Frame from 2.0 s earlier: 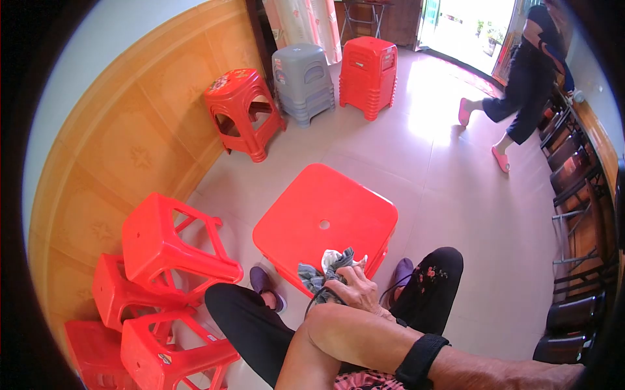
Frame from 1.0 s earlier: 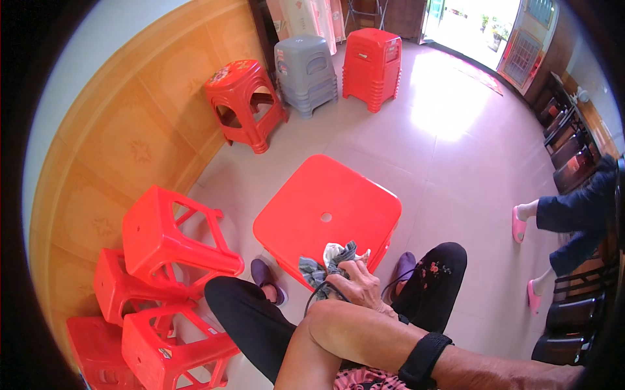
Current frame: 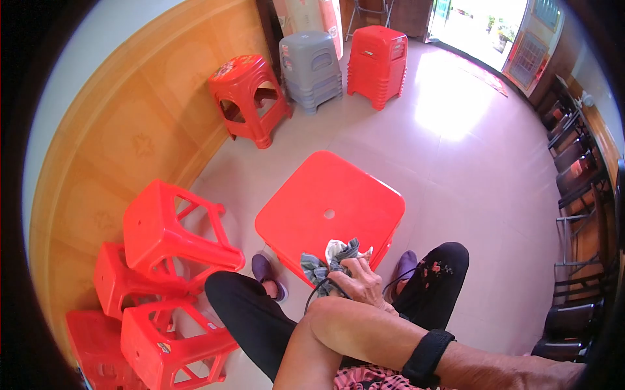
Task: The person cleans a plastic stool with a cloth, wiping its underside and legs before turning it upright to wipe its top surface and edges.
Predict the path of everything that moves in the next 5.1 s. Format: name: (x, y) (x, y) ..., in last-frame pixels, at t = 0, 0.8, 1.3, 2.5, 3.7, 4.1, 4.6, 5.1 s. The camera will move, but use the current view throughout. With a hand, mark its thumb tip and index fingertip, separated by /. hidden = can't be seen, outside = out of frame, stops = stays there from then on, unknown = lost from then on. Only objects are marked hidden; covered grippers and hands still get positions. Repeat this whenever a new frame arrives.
grey striped cloth: (330, 264) (333, 259) (332, 261) (336, 257) (355, 209) stops
right hand: (329, 289)/(333, 273) (338, 289)/(340, 272) (336, 292)/(333, 275) (333, 285)/(333, 273) (333, 277)/(331, 254) (327, 281)/(326, 263) (338, 273)/(332, 260) (355, 286)/(344, 279)

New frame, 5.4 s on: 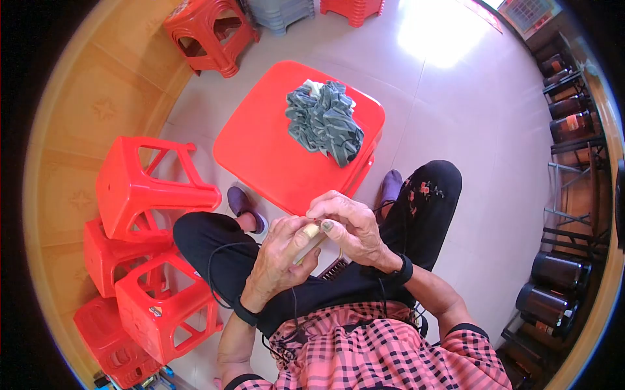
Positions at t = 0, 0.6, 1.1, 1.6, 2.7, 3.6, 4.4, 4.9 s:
grey striped cloth: (323, 121) (323, 121) (323, 121) (323, 121) (323, 121) (323, 121) (316, 117) (299, 98)
left hand: (313, 248)/(319, 222) (311, 248)/(323, 225) (305, 252)/(318, 234) (300, 256)/(313, 240) (303, 249)/(315, 228) (309, 250)/(310, 226) (226, 144)/(209, 127) (230, 142)/(220, 130)
right hand: (323, 222)/(312, 215) (322, 221)/(310, 228) (317, 218)/(307, 231) (311, 225)/(303, 242) (318, 212)/(303, 224) (275, 275)/(252, 241) (316, 143)/(306, 110) (299, 102)/(291, 79)

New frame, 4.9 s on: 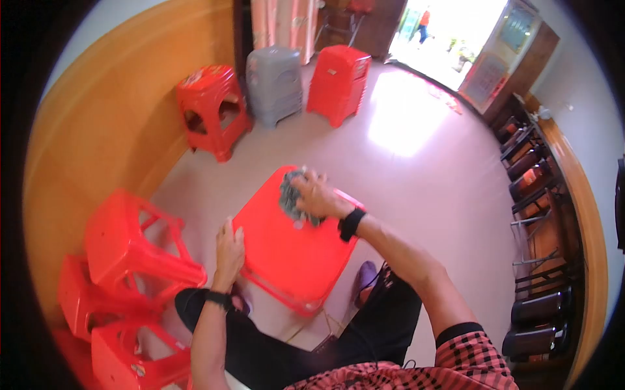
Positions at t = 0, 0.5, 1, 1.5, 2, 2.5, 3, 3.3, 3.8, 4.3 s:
grey striped cloth: (298, 198) (249, 230) (262, 244) (269, 180) (340, 201) (346, 228) (308, 255) (283, 252) (278, 248) (266, 268)
left hand: (239, 228)/(229, 216) (228, 225)/(231, 220) (219, 214)/(227, 212) (233, 215)/(233, 216) (232, 213)/(236, 213) (224, 214)/(228, 211) stops
right hand: (299, 202)/(294, 182) (254, 254)/(246, 239) (272, 251)/(258, 240) (268, 178)/(260, 166) (344, 202)/(342, 186) (346, 263)/(345, 245) (301, 289)/(299, 276) (264, 281)/(262, 266) (258, 279)/(256, 261) (261, 272)/(253, 255)

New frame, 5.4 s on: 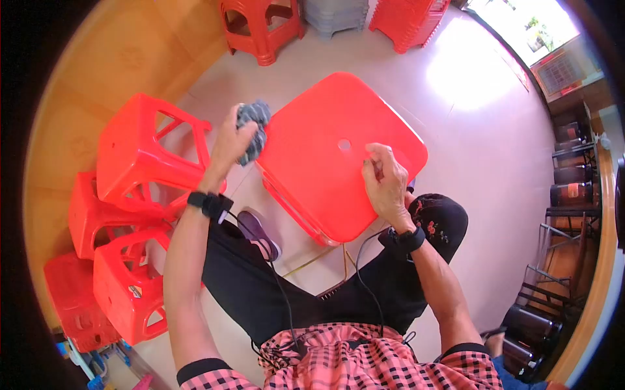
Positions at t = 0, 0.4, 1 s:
grey striped cloth: (251, 131) (247, 161) (308, 235)
left hand: (254, 124)/(247, 104) (245, 156)/(243, 147) (311, 236)/(301, 220)

